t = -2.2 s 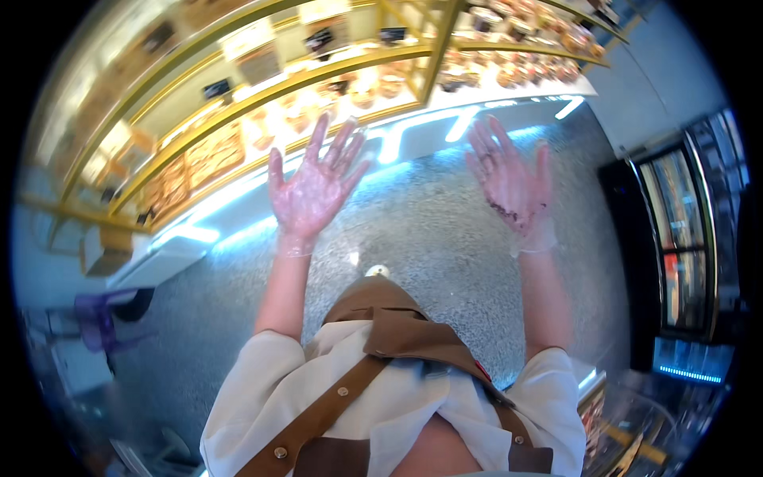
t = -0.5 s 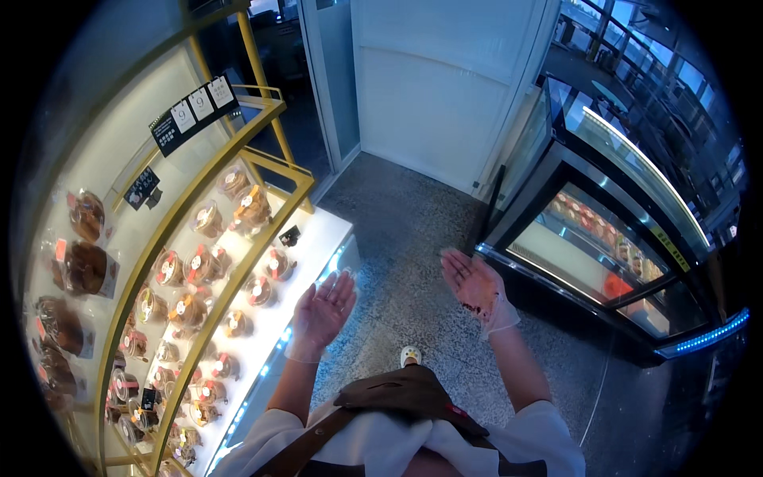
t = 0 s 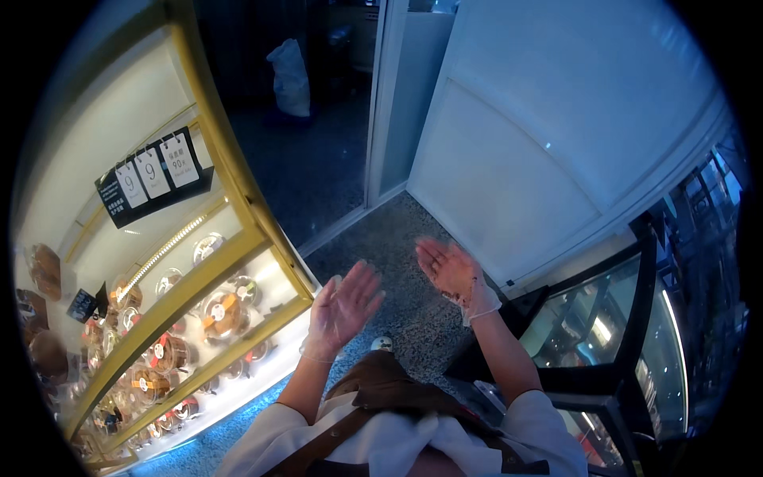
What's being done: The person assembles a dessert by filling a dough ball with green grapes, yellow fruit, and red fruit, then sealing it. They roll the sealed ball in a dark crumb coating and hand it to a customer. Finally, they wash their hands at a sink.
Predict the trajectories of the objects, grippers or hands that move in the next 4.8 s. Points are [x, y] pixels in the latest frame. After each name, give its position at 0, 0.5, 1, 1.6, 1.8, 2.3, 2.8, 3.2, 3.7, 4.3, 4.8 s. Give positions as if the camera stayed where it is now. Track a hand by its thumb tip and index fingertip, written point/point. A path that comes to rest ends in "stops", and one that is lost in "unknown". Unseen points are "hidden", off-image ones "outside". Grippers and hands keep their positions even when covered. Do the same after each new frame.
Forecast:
left hand: [330, 279]/[363, 267] [301, 149]/[321, 145] [257, 116]/[270, 111] [265, 71]/[275, 71] [279, 54]/[288, 56] unknown
right hand: [453, 241]/[428, 238] [376, 123]/[362, 130] [308, 92]/[302, 96] [366, 83]/[362, 86] [367, 65]/[364, 67] [381, 41]/[381, 44] [393, 35]/[394, 36] [407, 43]/[407, 42] [418, 28]/[418, 30] [428, 29]/[427, 29] [424, 37]/[422, 37]

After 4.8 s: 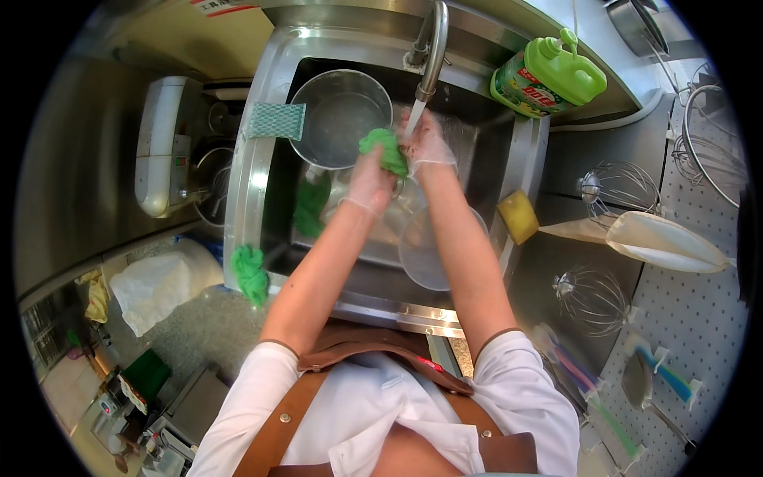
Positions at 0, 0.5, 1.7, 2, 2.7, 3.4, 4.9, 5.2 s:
green cleaning cloth: [385, 150] [392, 131] [397, 136] [397, 137] [391, 128] [383, 136] [437, 127] [405, 137]
left hand: [378, 142]/[385, 138] [395, 130]/[404, 125] [399, 138]/[407, 134] [391, 133]/[404, 127] [381, 107]/[408, 113] [375, 111]/[399, 113] [417, 140]/[423, 122] [411, 141]/[414, 130]
right hand: [423, 108]/[412, 110] [405, 122]/[403, 122] [412, 128]/[405, 114] [419, 143]/[416, 123] [412, 146]/[401, 131] [410, 159]/[404, 146] [442, 129]/[446, 121] [408, 161]/[412, 150]

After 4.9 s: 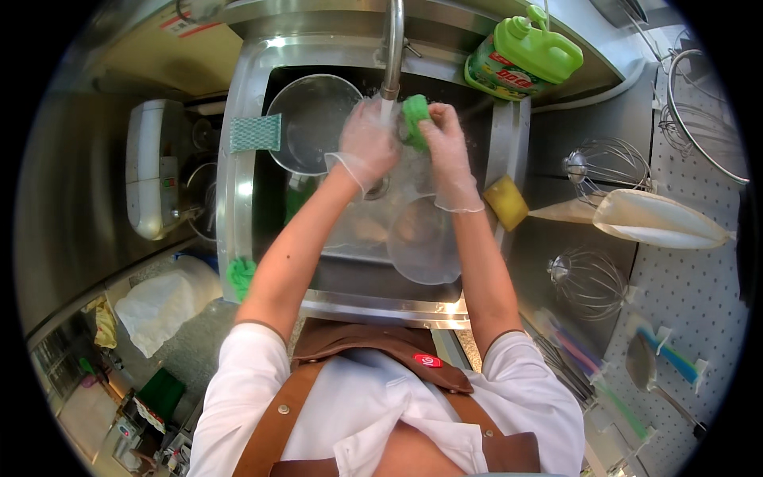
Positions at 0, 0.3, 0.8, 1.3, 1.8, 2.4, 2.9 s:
green cleaning cloth: [414, 120] [382, 135] [384, 136] [383, 138] [383, 134] [376, 134] [367, 136]
left hand: [396, 135]/[399, 117] [391, 137]/[393, 126] [362, 120]/[376, 117] [353, 113]/[371, 111] [355, 121]/[366, 121] [346, 129]/[353, 118] [321, 164]/[319, 155]
right hand: [418, 122]/[421, 113] [385, 159]/[389, 147] [403, 118]/[396, 122] [394, 122]/[390, 121] [383, 140]/[388, 138] [415, 109]/[409, 111] [418, 113]/[408, 94]

